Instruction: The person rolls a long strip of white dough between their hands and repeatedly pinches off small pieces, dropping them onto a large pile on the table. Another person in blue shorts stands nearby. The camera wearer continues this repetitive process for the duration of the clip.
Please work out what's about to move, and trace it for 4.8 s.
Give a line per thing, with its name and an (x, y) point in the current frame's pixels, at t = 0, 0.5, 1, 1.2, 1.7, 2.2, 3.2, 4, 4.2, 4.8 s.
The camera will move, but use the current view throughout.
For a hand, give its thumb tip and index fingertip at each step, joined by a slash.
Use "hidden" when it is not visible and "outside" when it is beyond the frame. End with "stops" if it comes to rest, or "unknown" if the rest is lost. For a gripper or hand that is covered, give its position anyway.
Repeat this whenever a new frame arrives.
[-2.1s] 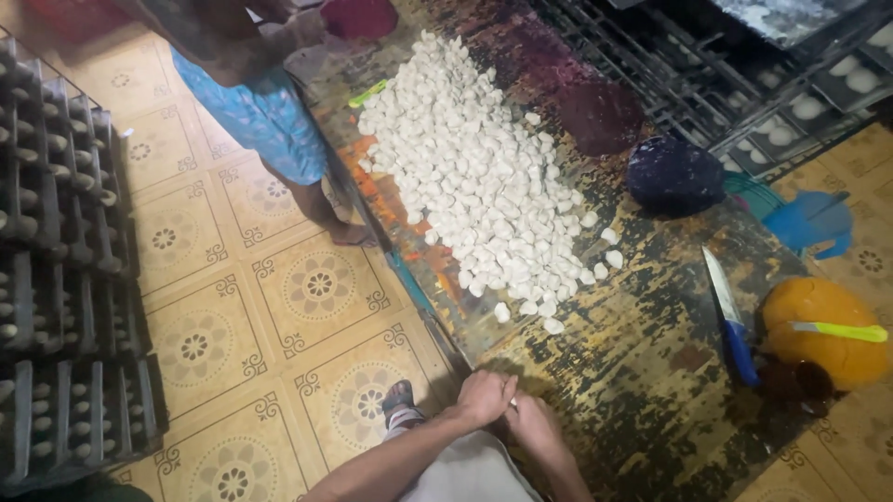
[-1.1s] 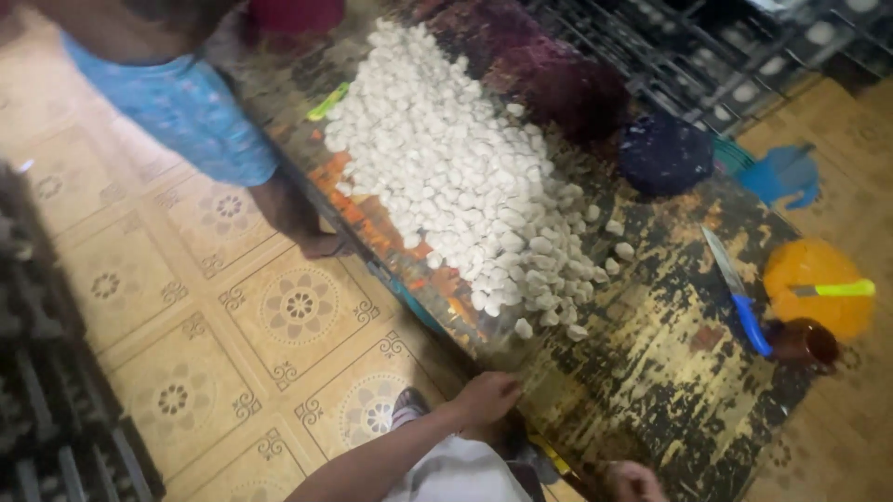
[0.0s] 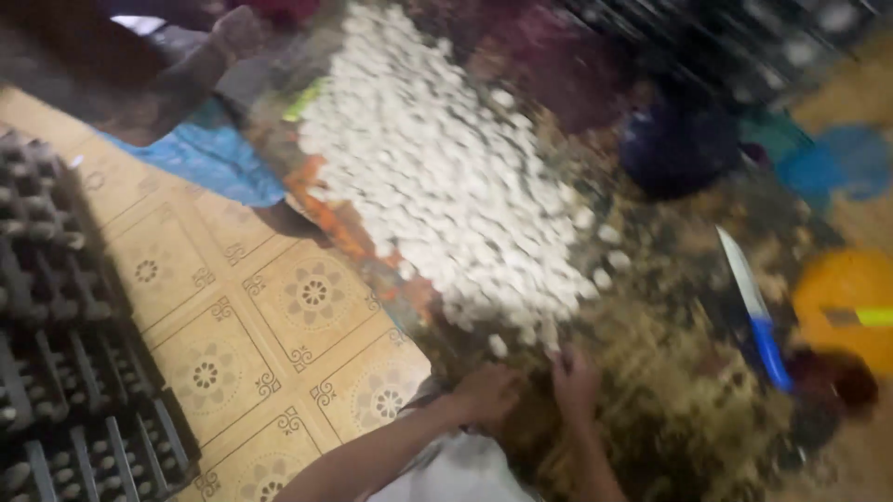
small yellow-green handled knife: (862, 318) (862, 318) (862, 318) (862, 318) (862, 318) (862, 318) (862, 318) (876, 323) (774, 287) (663, 228)
brown cup: (832, 381) (832, 381) (832, 381) (832, 381) (832, 381) (832, 381) (790, 231) (781, 223) stops
pile of white dough pieces: (440, 188) (440, 188) (440, 188) (426, 162) (424, 162) (437, 193) stops
left hand: (515, 398)/(518, 393) (498, 355)/(503, 352) (589, 273)/(593, 271) (616, 242)/(630, 237) (566, 205)/(575, 200) (588, 311)/(607, 303) (616, 383)/(620, 359) (615, 378)/(623, 356) (615, 377)/(621, 356) (740, 347)/(751, 323)
right hand: (559, 361)/(561, 362) (565, 357)/(570, 366) (583, 318)/(590, 322) (581, 289)/(602, 295) (570, 243)/(587, 231) (705, 333)/(732, 332) (814, 255)/(796, 257) outside (798, 297)/(797, 291) outside

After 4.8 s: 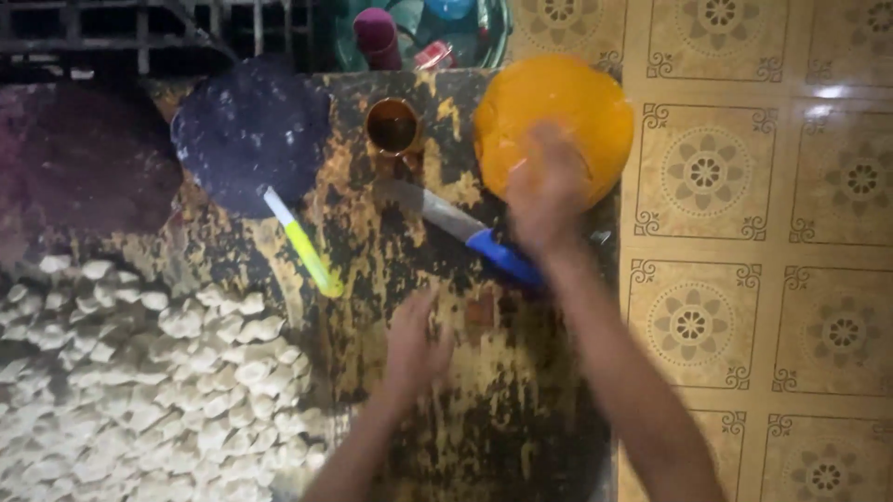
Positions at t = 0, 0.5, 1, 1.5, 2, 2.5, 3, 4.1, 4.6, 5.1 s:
orange dough mound: (553, 131) (545, 150) (584, 207) (610, 230) (486, 350) (466, 327) (466, 327) (430, 351) (418, 367) (405, 384)
pile of white dough pieces: (147, 390) (147, 390) (147, 390) (147, 390) (147, 390) (147, 390) (120, 377) (127, 377) stops
left hand: (447, 321)/(440, 284) (545, 63)/(524, 47) (558, 232)/(533, 155) (533, 250)/(494, 229) (380, 416)/(367, 356) (279, 401)/(287, 377) (98, 457)/(86, 399) outside (339, 491)/(324, 451) outside
right hand: (516, 165)/(526, 124) (556, 58)/(560, 63) (634, 184)/(655, 156) (663, 248)/(625, 216) (569, 413)/(552, 389) (312, 450)/(316, 410) (120, 440)/(138, 402) (397, 395)/(415, 343) unknown

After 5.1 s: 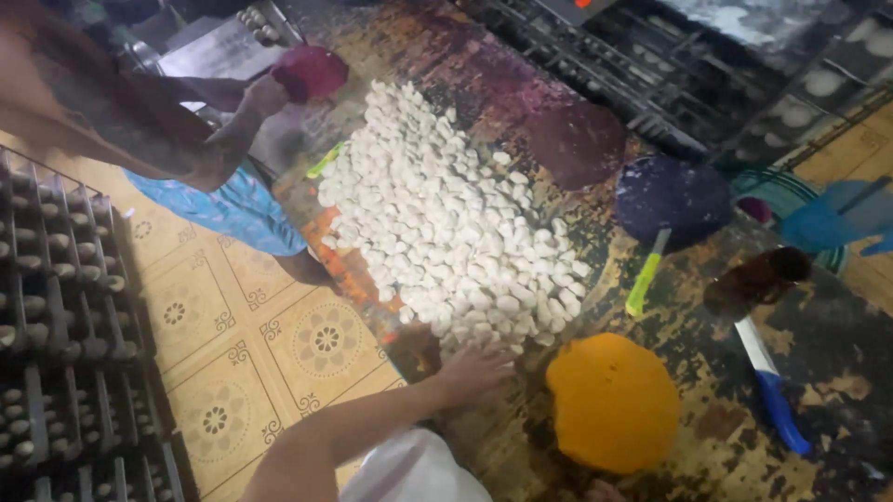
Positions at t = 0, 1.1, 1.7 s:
left hand: (501, 389)/(510, 371) (448, 319)/(461, 299) (446, 324)/(463, 300)

